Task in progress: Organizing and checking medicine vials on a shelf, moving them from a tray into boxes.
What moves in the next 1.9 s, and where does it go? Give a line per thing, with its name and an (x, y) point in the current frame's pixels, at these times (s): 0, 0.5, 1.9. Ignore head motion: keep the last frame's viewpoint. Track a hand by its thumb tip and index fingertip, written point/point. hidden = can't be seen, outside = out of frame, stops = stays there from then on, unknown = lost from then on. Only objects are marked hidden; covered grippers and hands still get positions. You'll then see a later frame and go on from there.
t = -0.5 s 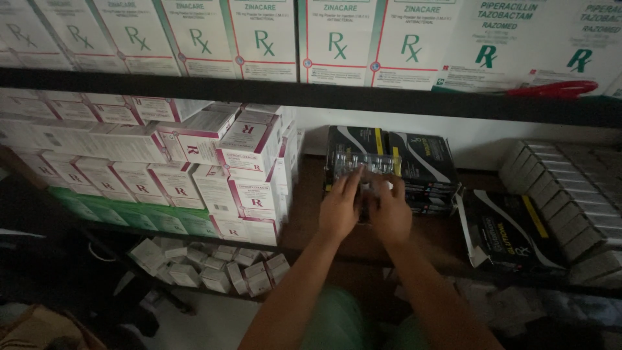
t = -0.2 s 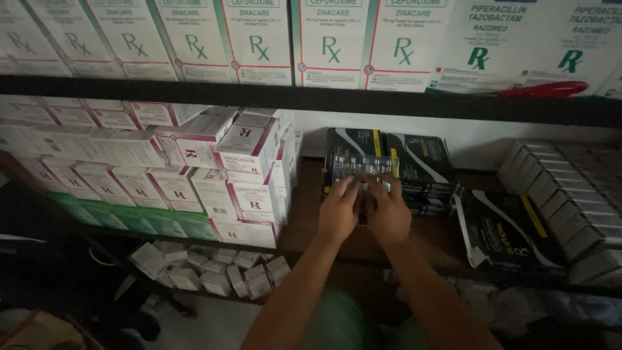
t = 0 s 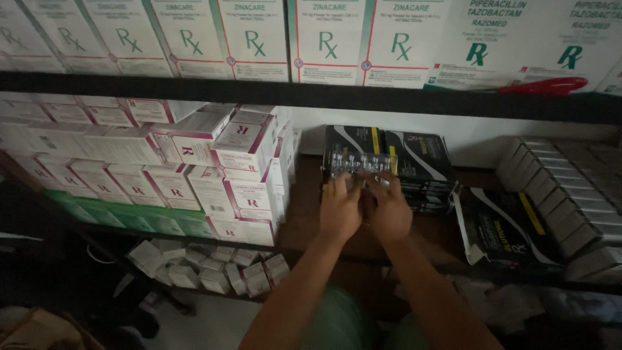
left hand: (352, 203)/(360, 181) (356, 191)/(348, 165) (357, 192)/(358, 180)
right hand: (367, 192)/(367, 173) (368, 199)/(369, 181) (368, 207)/(365, 197)

